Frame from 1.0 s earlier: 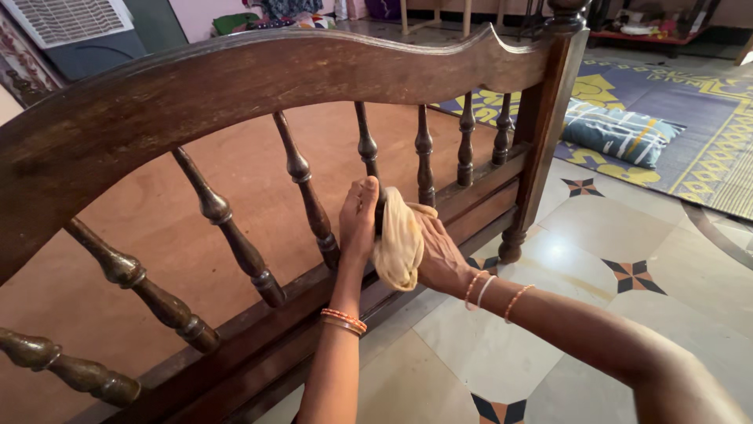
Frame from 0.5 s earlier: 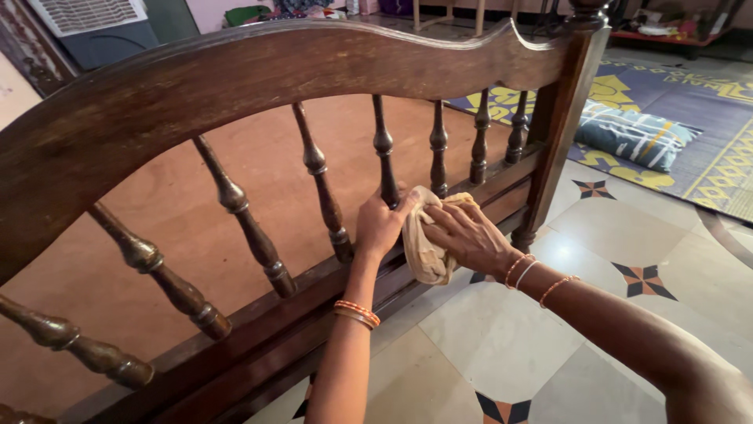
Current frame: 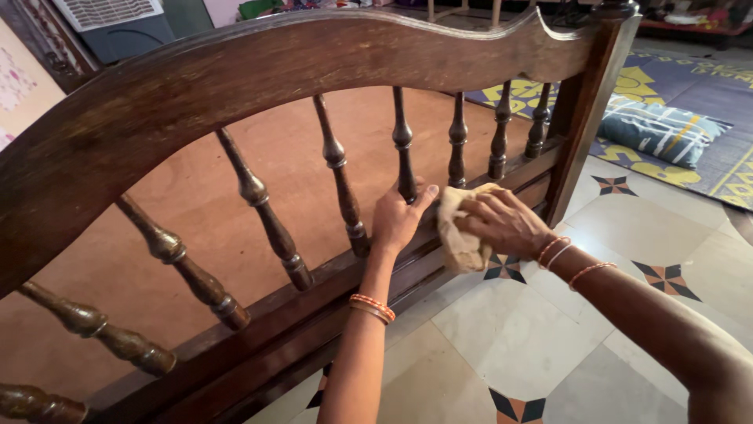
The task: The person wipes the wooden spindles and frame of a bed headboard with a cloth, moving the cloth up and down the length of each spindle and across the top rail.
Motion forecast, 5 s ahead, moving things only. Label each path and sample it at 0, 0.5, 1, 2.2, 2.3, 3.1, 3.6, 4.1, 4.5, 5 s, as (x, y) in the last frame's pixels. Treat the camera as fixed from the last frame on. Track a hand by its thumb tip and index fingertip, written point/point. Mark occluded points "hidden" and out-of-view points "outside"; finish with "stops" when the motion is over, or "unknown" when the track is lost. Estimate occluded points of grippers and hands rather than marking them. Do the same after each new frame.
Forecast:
beige cleaning cloth: (464, 228) (488, 177) (474, 199) (499, 164) (517, 134) (515, 167) (578, 97) (530, 127) (528, 183) (561, 127)
right hand: (481, 237)/(458, 221) (490, 201)/(498, 162) (490, 216)/(485, 174) (497, 179)/(516, 139) (512, 146)/(541, 116) (516, 188)/(510, 164) (555, 127)/(569, 108) (519, 141)/(568, 108) (540, 197)/(538, 168) (565, 136)/(582, 105)

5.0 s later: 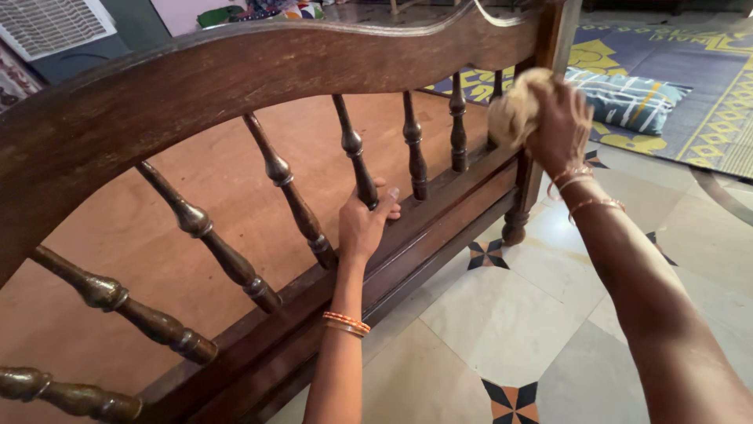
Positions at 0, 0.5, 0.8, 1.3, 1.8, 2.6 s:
beige cleaning cloth: (516, 111) (510, 135) (508, 133) (508, 148) (465, 104) (464, 164)
right hand: (522, 119)/(533, 86) (504, 153)/(505, 130) (499, 150)/(509, 123) (498, 171)/(508, 138) (464, 124)/(476, 97) (477, 180)/(473, 148)

